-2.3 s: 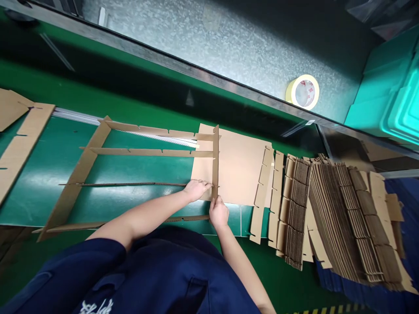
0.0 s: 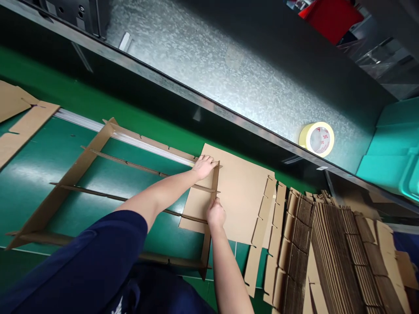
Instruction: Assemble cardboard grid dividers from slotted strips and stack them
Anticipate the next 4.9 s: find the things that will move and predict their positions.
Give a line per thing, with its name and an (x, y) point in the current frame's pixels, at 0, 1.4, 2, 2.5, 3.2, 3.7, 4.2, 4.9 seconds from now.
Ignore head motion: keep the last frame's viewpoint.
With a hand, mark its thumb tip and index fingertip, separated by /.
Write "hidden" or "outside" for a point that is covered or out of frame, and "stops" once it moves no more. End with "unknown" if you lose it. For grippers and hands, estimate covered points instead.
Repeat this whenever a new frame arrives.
cardboard grid divider: (131, 190) (127, 196) (129, 187) (139, 190) (140, 188) (139, 187) stops
slotted cardboard strip: (211, 218) (152, 214) stops
slotted cardboard strip: (23, 133) outside (170, 186) (196, 202) (186, 200) (186, 198) (184, 201) (183, 202)
left hand: (211, 168)/(218, 165) outside (129, 244)/(141, 216) (141, 235)/(149, 213) stops
right hand: (213, 202)/(214, 202) (112, 211)/(116, 201) (164, 221)/(168, 220) (187, 232)/(189, 233) (184, 227)/(187, 230) (183, 224)/(187, 226) (190, 188)/(191, 189) (192, 187)/(191, 191)

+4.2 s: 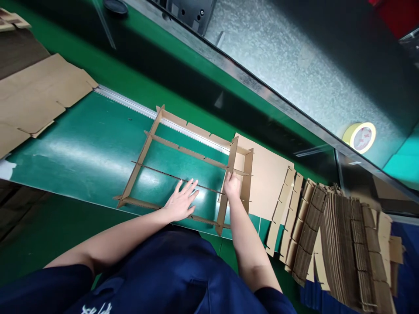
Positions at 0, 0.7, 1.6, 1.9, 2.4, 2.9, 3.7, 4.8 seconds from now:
slotted cardboard strip: (247, 185) (247, 185) (247, 185) (247, 185) (247, 185) (247, 185) (247, 185) (234, 189)
slotted cardboard strip: (227, 183) (222, 183) (219, 182) (219, 183) (218, 185) (217, 186) (214, 186) (204, 185)
right hand: (230, 173)/(228, 174) (232, 172)/(229, 176) (229, 174)/(232, 172) (229, 173)/(233, 169) (230, 167)/(235, 156) (230, 167)/(235, 157) (223, 166)/(233, 159) (234, 172)/(242, 162)

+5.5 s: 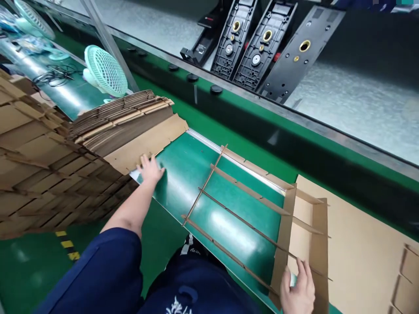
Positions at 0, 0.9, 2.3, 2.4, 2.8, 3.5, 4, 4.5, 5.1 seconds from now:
cardboard grid divider: (257, 218) (259, 215) (245, 211) stops
slotted cardboard strip: hidden (171, 158) (278, 224) (272, 222) (259, 216) (265, 223) (264, 223) (260, 221) (258, 222)
slotted cardboard strip: hidden (179, 152) (169, 165) stops
left hand: (166, 169)/(156, 158) (166, 168)/(164, 164) (229, 233)/(232, 213) stops
right hand: (289, 271)/(302, 259) (260, 249)/(261, 239) (282, 236)/(283, 242) (274, 234)/(275, 237) (260, 231)/(262, 232) (261, 229)/(257, 232) (260, 229)/(259, 230) (267, 203)/(267, 199) (262, 197)/(273, 189)

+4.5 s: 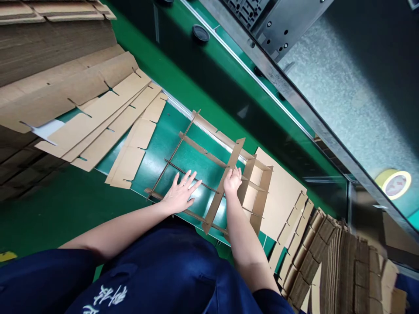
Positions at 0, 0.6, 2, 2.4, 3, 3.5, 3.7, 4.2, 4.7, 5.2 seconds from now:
cardboard grid divider: (211, 176) (211, 176) (223, 180) (218, 181) (214, 183) (214, 178) (214, 177) (215, 176) (217, 178) (218, 180)
slotted cardboard strip: (133, 147) (133, 147) (194, 183) (256, 199) (208, 169) (201, 169) (199, 168) (198, 169) (197, 171) (196, 172)
left hand: (195, 198)/(202, 181) (195, 199)/(202, 181) (168, 189)/(187, 186) (181, 187)/(186, 170) (177, 190)/(182, 177) stops
right hand: (232, 170)/(232, 166) (228, 166)/(238, 158) (218, 188)/(225, 169) (243, 211)/(241, 209) (204, 176)/(206, 178) (199, 173)/(202, 175) (202, 164)/(213, 159) (206, 155)/(213, 147) (206, 143)/(212, 136) (203, 142)/(211, 136)

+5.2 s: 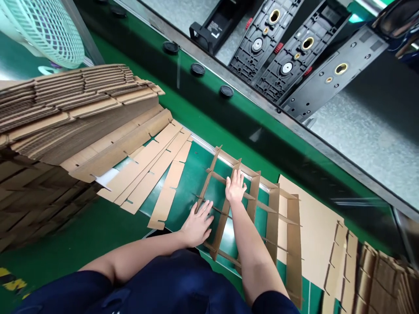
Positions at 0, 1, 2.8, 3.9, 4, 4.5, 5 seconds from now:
cardboard grid divider: (249, 218) (236, 219) (208, 198) (219, 202) (223, 200) (224, 199) (223, 197)
slotted cardboard strip: (294, 249) (298, 243) (265, 202) (274, 217) (277, 217) stops
slotted cardboard strip: (272, 231) (273, 240) (240, 201) (247, 207) (250, 206) stops
slotted cardboard strip: (251, 209) (251, 225) (214, 203) (223, 205) (226, 204) stops
slotted cardboard strip: (226, 209) (227, 208) (183, 197) (194, 198) (197, 195) stops
left hand: (212, 230)/(214, 217) (211, 182)/(211, 170) unknown
right hand: (230, 178)/(235, 171) (296, 282)/(310, 276) (271, 221)/(270, 213) (251, 248)/(253, 232) (255, 246)/(256, 231) (253, 248)/(258, 233) (248, 253)/(260, 236)

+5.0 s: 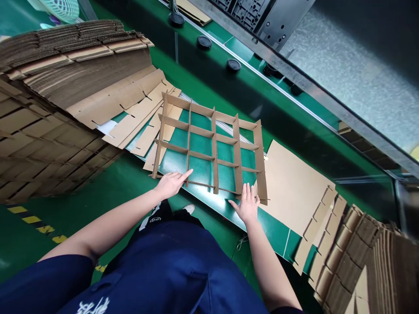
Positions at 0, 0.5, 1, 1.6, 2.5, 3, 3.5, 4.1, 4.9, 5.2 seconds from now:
slotted cardboard strip: (261, 162) (258, 161) (256, 159) (253, 158) (249, 156) (251, 154) (253, 156) (257, 156) (262, 166) (262, 167)
slotted cardboard strip: (238, 157) (237, 156) (235, 155) (233, 154) (232, 153) (233, 151) (235, 151) (237, 147) (239, 161) (239, 153)
slotted cardboard strip: (189, 143) (189, 142) (189, 143) (188, 140) (187, 138) (191, 135) (191, 134) (191, 139) (190, 142) (190, 145)
left hand: (182, 181)/(191, 170) (180, 180)/(191, 169) (180, 179)/(192, 168) (181, 180)/(191, 166) (148, 179)/(148, 166) (161, 167)/(168, 156) (166, 166)/(167, 157) (180, 132)/(173, 122) (198, 149)/(197, 137) (198, 150)/(196, 139)
right hand: (233, 197)/(245, 184) (218, 182)/(222, 174) (215, 182)/(219, 174) (188, 180)/(192, 167) (188, 182)/(189, 170) (196, 177)/(198, 171) (195, 177)/(197, 171) (220, 161)/(230, 152) (209, 161)/(217, 152) (228, 152)/(238, 146)

